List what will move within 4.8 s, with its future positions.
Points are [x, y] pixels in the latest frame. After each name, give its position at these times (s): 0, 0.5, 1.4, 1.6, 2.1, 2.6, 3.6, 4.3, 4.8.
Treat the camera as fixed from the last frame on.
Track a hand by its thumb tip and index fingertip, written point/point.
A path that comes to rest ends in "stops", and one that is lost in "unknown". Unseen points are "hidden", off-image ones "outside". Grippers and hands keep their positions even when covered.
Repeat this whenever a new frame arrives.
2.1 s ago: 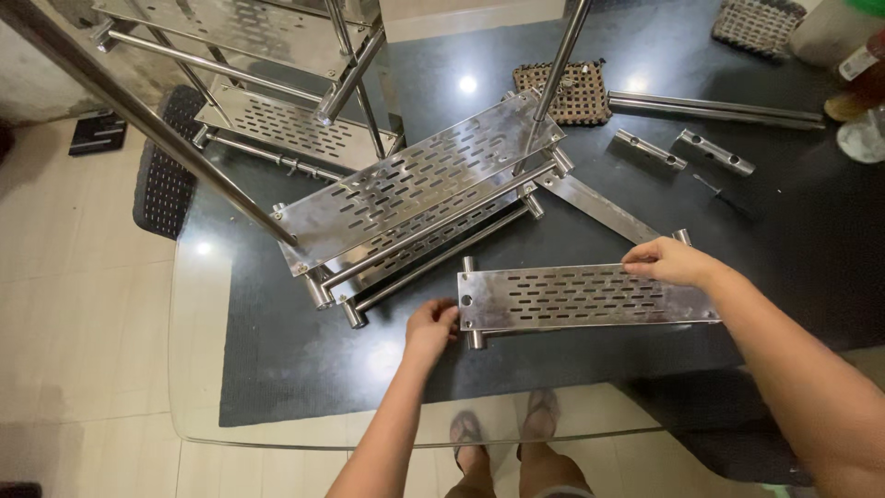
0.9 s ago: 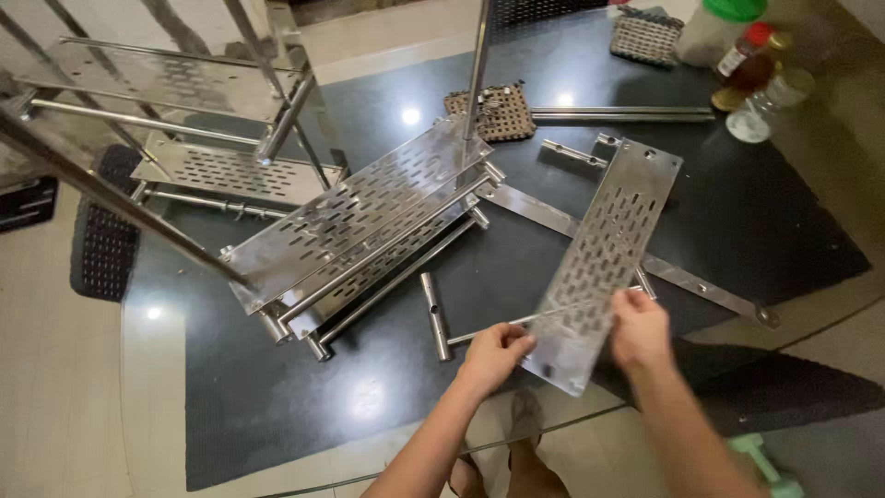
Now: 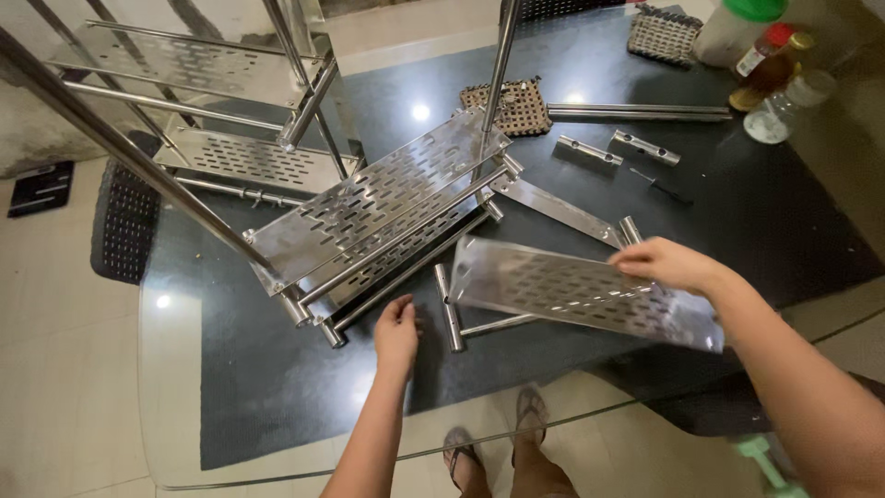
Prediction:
perforated steel shelf plate: [584, 292] [534, 275] [540, 285] [534, 286] [513, 269] stops
H-shaped steel rail frame: [532, 318] [532, 318] [549, 312] [538, 317] [493, 325] stops
brown woven pot holder with screws: [507, 108] [507, 108] [507, 108] [507, 108] [507, 108] [512, 113] [512, 119] [516, 158] [519, 165]
short steel tube with holes: [590, 151] [590, 151] [590, 151] [590, 151] [590, 151] [590, 151] [590, 151] [602, 163] [593, 170]
left hand: [412, 306]/[413, 297] [435, 313]/[428, 305] [436, 316]/[429, 306] [429, 317]/[425, 317] [421, 292]/[403, 279] [552, 203]/[541, 194] [542, 216]/[532, 208] stops
right hand: [621, 270]/[610, 268] [549, 243]/[545, 244] [646, 273]/[652, 254] [636, 277]/[639, 258] [597, 200]/[597, 189] [532, 104]/[504, 85] [511, 111]/[507, 100] [525, 150]/[524, 143] [557, 135]/[556, 135]

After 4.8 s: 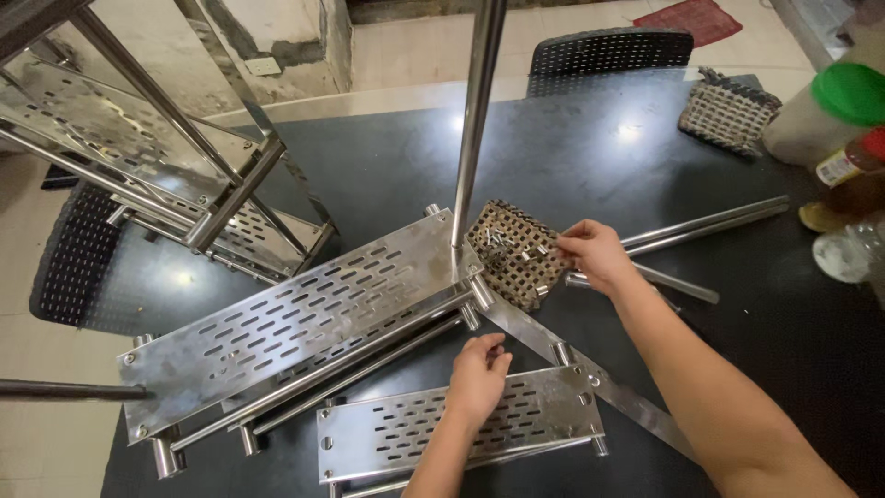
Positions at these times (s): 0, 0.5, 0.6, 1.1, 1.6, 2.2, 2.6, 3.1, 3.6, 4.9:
perforated steel shelf plate: [460, 422] [460, 422] [460, 422] [460, 422] [460, 422] [453, 435] [455, 435] [446, 418] [429, 421] [468, 424]
small steel screw: hidden hidden hidden hidden [587, 457] [633, 442] [620, 437] [612, 429] [596, 421] hidden
left hand: [506, 354]/[500, 337] [512, 375]/[511, 360] [517, 368]/[516, 353] [543, 402]/[548, 392] [580, 469]/[578, 449] [574, 464]/[573, 450] [582, 457]/[576, 448] [572, 427]/[565, 422] [562, 422]/[557, 418] [566, 388]/[542, 366]
right hand: [560, 236]/[559, 234] [542, 295]/[541, 280] [545, 325]/[540, 305] [603, 411]/[597, 380] [599, 478]/[588, 458] [632, 457]/[629, 439] [621, 452]/[617, 434] [611, 442]/[608, 424] [595, 432]/[594, 414] [608, 442]/[600, 421]

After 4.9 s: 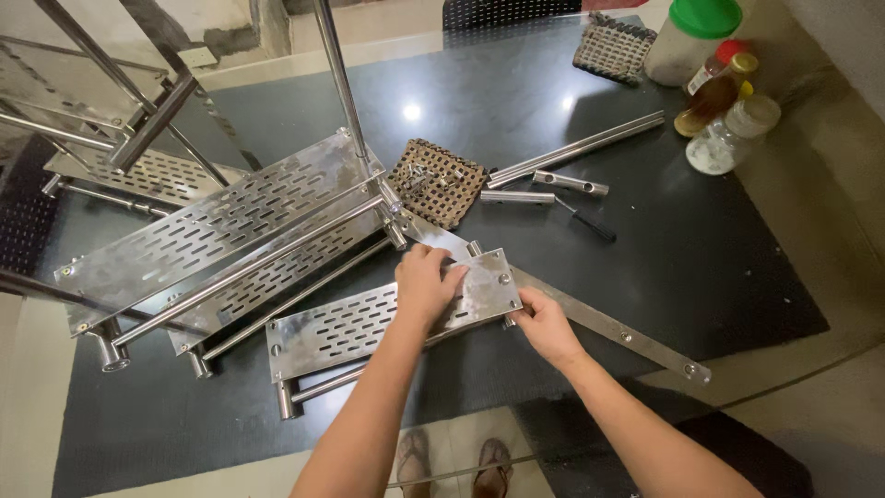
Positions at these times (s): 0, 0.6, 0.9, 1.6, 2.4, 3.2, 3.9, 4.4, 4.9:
perforated steel shelf plate: [393, 314] [381, 309] [373, 313] [369, 311] [361, 307] [384, 275] [377, 277] stops
small steel screw: hidden hidden hidden [492, 281] [483, 295] [476, 292] [487, 279] stops
left hand: [463, 263]/[446, 252] [479, 295]/[492, 285] [477, 294]/[487, 284] [475, 290]/[491, 284] [473, 283]/[490, 282] [467, 281]/[491, 280] [484, 285]/[490, 282] [494, 312]/[492, 295] [491, 304]/[487, 296]
right hand: [508, 312]/[502, 297] [500, 306]/[494, 291] [520, 289]/[504, 268] [497, 286]/[494, 275] [492, 297]/[488, 290] [492, 304]/[479, 290] [496, 284]/[489, 279] stops

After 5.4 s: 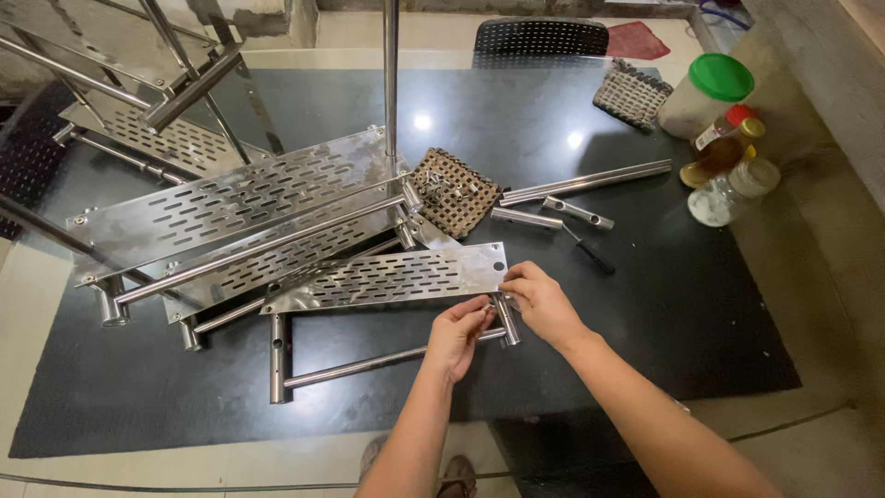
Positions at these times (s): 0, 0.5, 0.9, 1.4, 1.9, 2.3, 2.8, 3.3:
perforated steel shelf plate: [387, 278] [384, 277] [383, 277] [386, 276] [393, 274] [395, 273] [409, 266] [417, 262]
left hand: [482, 314]/[487, 301] [501, 316]/[495, 298] [504, 315]/[496, 300] [507, 315]/[498, 296] [507, 315]/[484, 294] [506, 314]/[481, 293] [505, 308]/[483, 292] [498, 307]/[485, 288]

